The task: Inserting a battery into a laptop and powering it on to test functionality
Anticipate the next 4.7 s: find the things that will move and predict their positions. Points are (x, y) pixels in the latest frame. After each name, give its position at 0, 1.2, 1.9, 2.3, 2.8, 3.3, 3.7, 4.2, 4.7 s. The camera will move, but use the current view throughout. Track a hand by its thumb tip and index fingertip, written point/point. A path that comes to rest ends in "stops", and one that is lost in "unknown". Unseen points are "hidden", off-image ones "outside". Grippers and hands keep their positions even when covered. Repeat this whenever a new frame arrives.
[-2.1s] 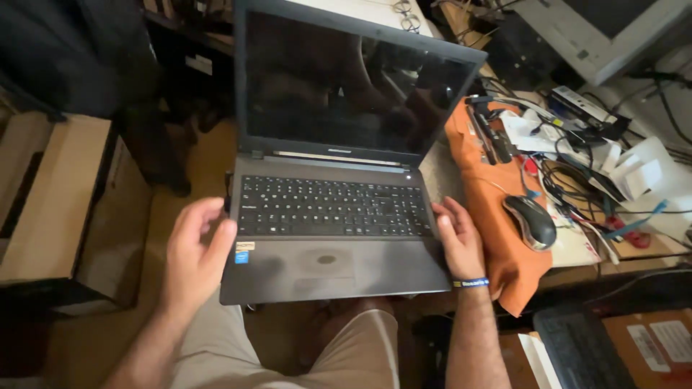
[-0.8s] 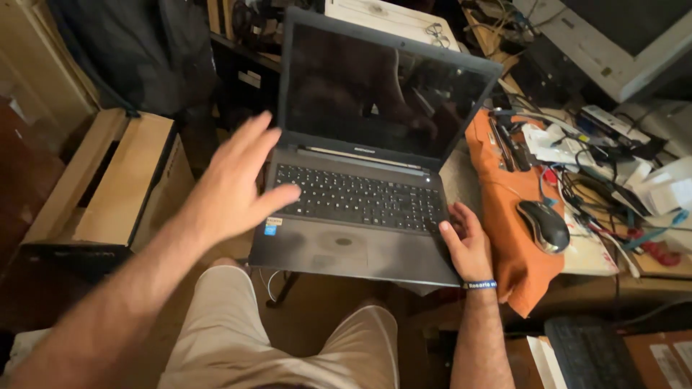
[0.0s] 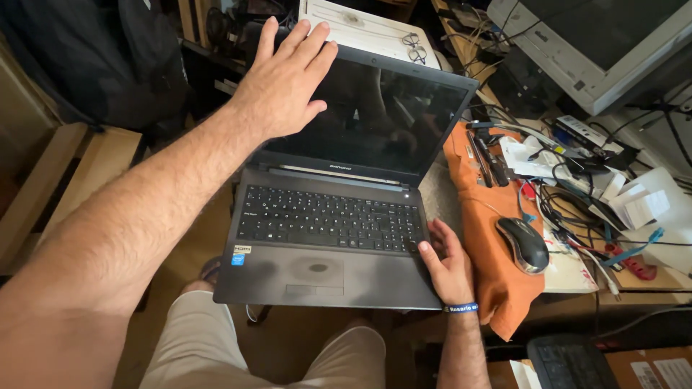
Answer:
left hand: (323, 108)/(332, 43) (323, 90)/(330, 37) (270, 312)/(267, 284) (259, 308)/(261, 280) (246, 288)/(265, 275) (320, 369)/(311, 354) (373, 303)/(378, 336) (371, 308)/(381, 338) (245, 294)/(250, 322)
right hand: (423, 245)/(435, 221) (423, 245)/(436, 221) (424, 261)/(440, 230) (363, 323)/(392, 265) (379, 308)/(388, 271) (378, 335)/(383, 329) (404, 301)/(382, 318) (400, 302)/(383, 321) (284, 297)/(253, 327)

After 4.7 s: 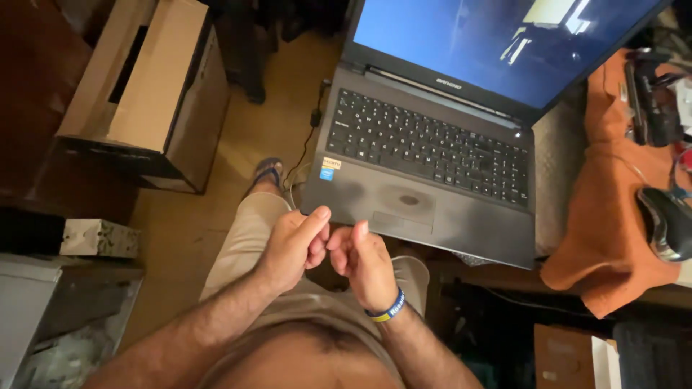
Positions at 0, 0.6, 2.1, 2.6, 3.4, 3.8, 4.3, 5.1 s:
left hand: (325, 210)/(327, 238) (327, 201)/(328, 234) (319, 112)/(315, 115) (386, 112)/(387, 95) (393, 132)/(395, 88) (350, 246)/(354, 205) (348, 205)/(355, 202) (339, 219)/(355, 202)
right hand: (367, 222)/(329, 244) (362, 212)/(333, 246) (516, 235)/(541, 194) (465, 139)/(477, 110) (463, 156)/(489, 114) (434, 265)/(476, 216) (454, 254)/(461, 214) (455, 255)/(464, 213)

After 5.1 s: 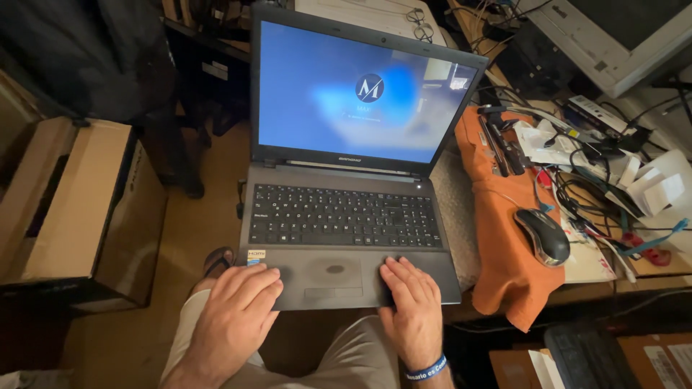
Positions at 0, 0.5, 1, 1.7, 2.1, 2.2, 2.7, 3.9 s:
left hand: (271, 305)/(279, 286) (289, 313)/(285, 285) (295, 312)/(287, 286) (295, 310)/(288, 286) (295, 312)/(287, 287) (294, 313)/(287, 286) (294, 313)/(287, 286) (280, 315)/(285, 284)
right hand: (388, 309)/(382, 269) (382, 310)/(382, 270) (318, 324)/(329, 276) (312, 323)/(316, 280) (327, 323)/(341, 277) (323, 330)/(336, 280) (316, 334)/(327, 278) (343, 328)/(363, 268)

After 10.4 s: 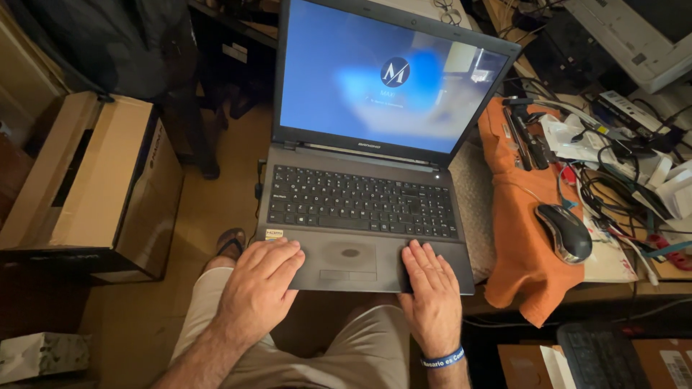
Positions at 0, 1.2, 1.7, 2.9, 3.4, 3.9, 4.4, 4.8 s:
left hand: (282, 284)/(302, 256) (279, 282)/(302, 256) (281, 282)/(302, 256) (283, 283)/(303, 256) (251, 237)/(249, 223) (262, 202)/(270, 213) (264, 200)/(268, 215) (259, 209)/(268, 229)
right hand: (405, 296)/(406, 251) (407, 294)/(406, 251) (407, 295)/(407, 251) (406, 296)/(406, 252) (434, 268)/(453, 226) (453, 232)/(459, 213) (457, 225)/(458, 218) (457, 227)/(457, 216)

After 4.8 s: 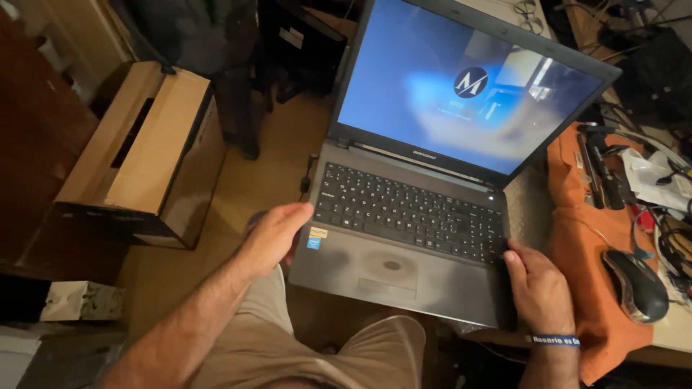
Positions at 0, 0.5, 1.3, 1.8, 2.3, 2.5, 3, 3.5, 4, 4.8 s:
left hand: (309, 207)/(315, 229) (304, 217)/(309, 231) (309, 253)/(282, 271) (306, 151)/(301, 153) (324, 143)/(322, 150) (326, 144)/(324, 148) (359, 139)/(345, 144) (397, 195)/(403, 182) (411, 199)/(407, 184) (458, 224)/(429, 200)
right hand: (509, 256)/(510, 243) (438, 217)/(435, 195) (522, 308)/(507, 316) (512, 275)/(529, 277) (499, 217)/(505, 206) (507, 213)/(505, 208) (485, 204)/(489, 192) (455, 189)/(444, 178) (447, 206)/(448, 181) (469, 308)/(443, 340)

